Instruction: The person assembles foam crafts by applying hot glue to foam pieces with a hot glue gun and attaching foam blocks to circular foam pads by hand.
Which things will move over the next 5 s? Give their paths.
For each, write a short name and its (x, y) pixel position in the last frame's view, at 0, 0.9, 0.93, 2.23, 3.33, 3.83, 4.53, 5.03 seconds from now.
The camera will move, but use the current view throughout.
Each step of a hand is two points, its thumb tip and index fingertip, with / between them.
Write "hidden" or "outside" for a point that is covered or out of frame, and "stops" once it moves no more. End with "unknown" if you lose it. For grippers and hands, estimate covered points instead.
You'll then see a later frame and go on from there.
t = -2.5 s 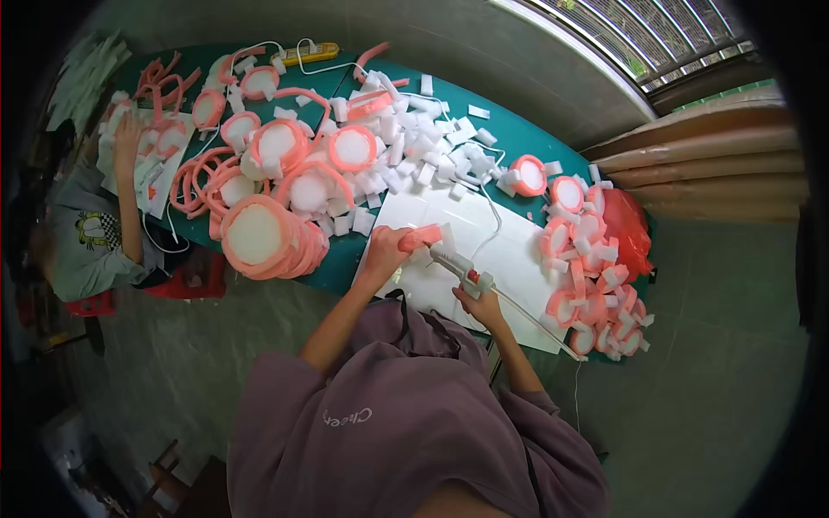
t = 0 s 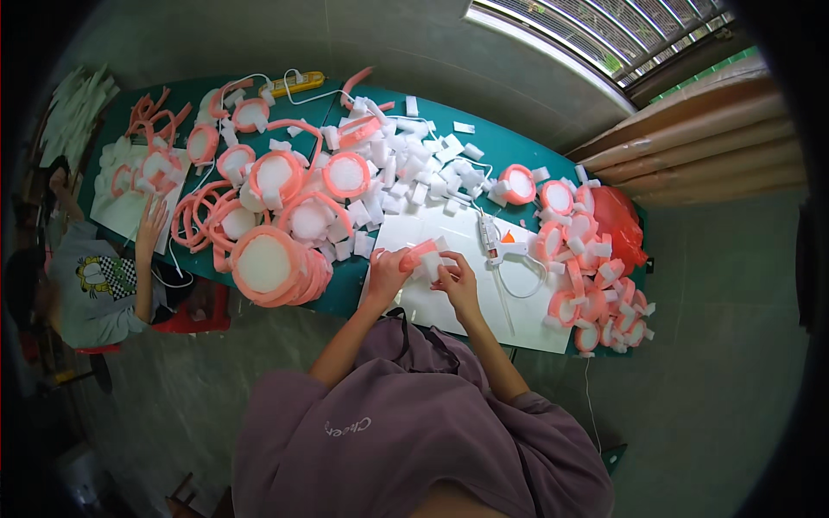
left hand: (414, 266)/(410, 253) (412, 268)/(408, 252) (412, 268)/(408, 252) (401, 272)/(415, 253) (410, 270)/(428, 253) (412, 267)/(429, 248) stops
right hand: (439, 267)/(439, 255) (429, 261)/(431, 250) (429, 261)/(430, 250) (417, 260)/(423, 256) (422, 321)/(432, 320) (422, 323)/(438, 285) (426, 307)/(432, 290) (425, 308)/(435, 283)

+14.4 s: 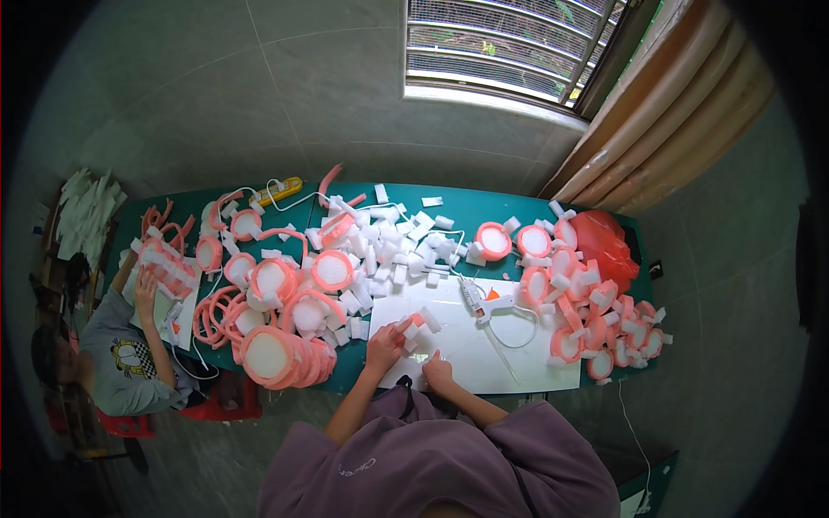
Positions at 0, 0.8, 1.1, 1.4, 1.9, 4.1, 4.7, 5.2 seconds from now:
right hand: (431, 372)/(429, 370) (438, 380)/(435, 366) (432, 370)/(436, 365) (435, 377)/(436, 365) (438, 381)/(438, 365) (433, 371)/(432, 351) (416, 394)/(435, 380) (292, 372)/(262, 337)

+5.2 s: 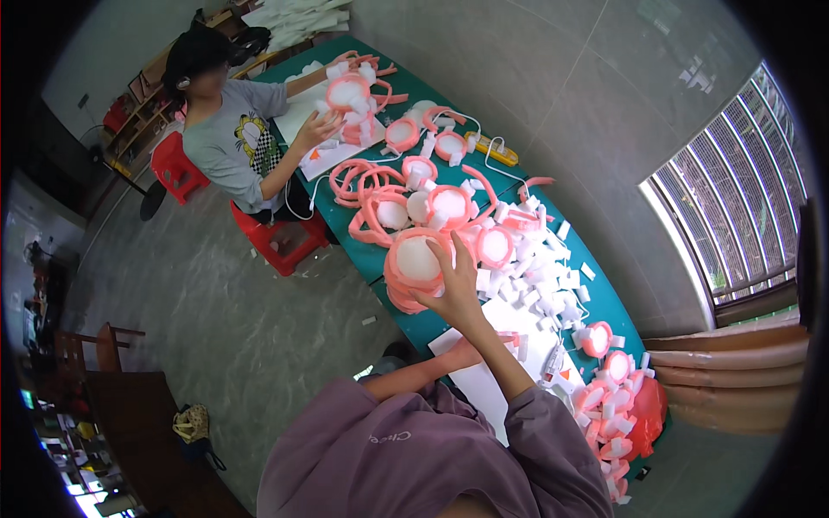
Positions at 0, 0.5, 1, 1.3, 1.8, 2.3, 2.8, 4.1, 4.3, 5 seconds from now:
pink-rimmed foam pad with white blocks: (506, 343) (511, 343) (501, 340) (504, 343) (501, 339) (500, 340) (491, 317) (530, 311) stops
plain pink-rimmed round foam pad: (420, 258) (422, 244) (575, 228) (626, 294) (613, 318) (577, 254) (605, 309) (559, 287) stops
left hand: (494, 354)/(507, 340) (489, 349)/(498, 339) (484, 349)/(503, 336) (486, 352)/(506, 340) (482, 346)/(502, 333) (478, 351)/(497, 336) (483, 321)/(479, 292) (527, 271)/(536, 287) (529, 269)/(539, 277) (523, 270)/(528, 273)
right hand: (419, 289)/(432, 244) (418, 275)/(437, 231) (608, 248)/(576, 221) (644, 319)/(628, 291) (625, 338)/(618, 316) (599, 270)/(580, 252) (603, 333)/(618, 312) (553, 316)/(576, 278) (563, 310)/(574, 283) (564, 311)/(577, 287)

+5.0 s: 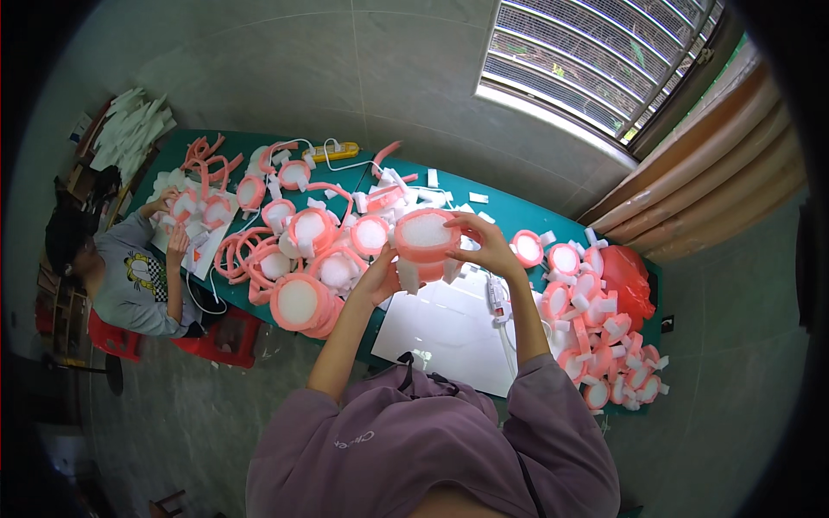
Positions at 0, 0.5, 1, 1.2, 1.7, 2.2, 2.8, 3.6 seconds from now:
pink-rimmed foam pad with white blocks: (427, 267) (428, 271) (416, 253) (419, 251) (415, 263) (449, 314) (442, 321) (442, 327)
plain pink-rimmed round foam pad: (426, 234) (428, 243) (435, 258) (443, 267) (452, 276) (305, 292) (296, 296) (296, 296)
left hand: (395, 242)/(409, 239) (400, 245)/(396, 231) (403, 255)/(388, 230) (402, 262)/(387, 229) (402, 269)/(388, 243) (435, 315)/(427, 291) (426, 322)/(414, 296) (431, 329)/(422, 296)
right hand: (448, 254)/(448, 225) (455, 269)/(449, 237) (456, 277)/(464, 225) (458, 271)/(466, 228) (472, 262)/(474, 238) (332, 284)/(331, 268) (336, 287)/(339, 271) (465, 329)/(460, 325)

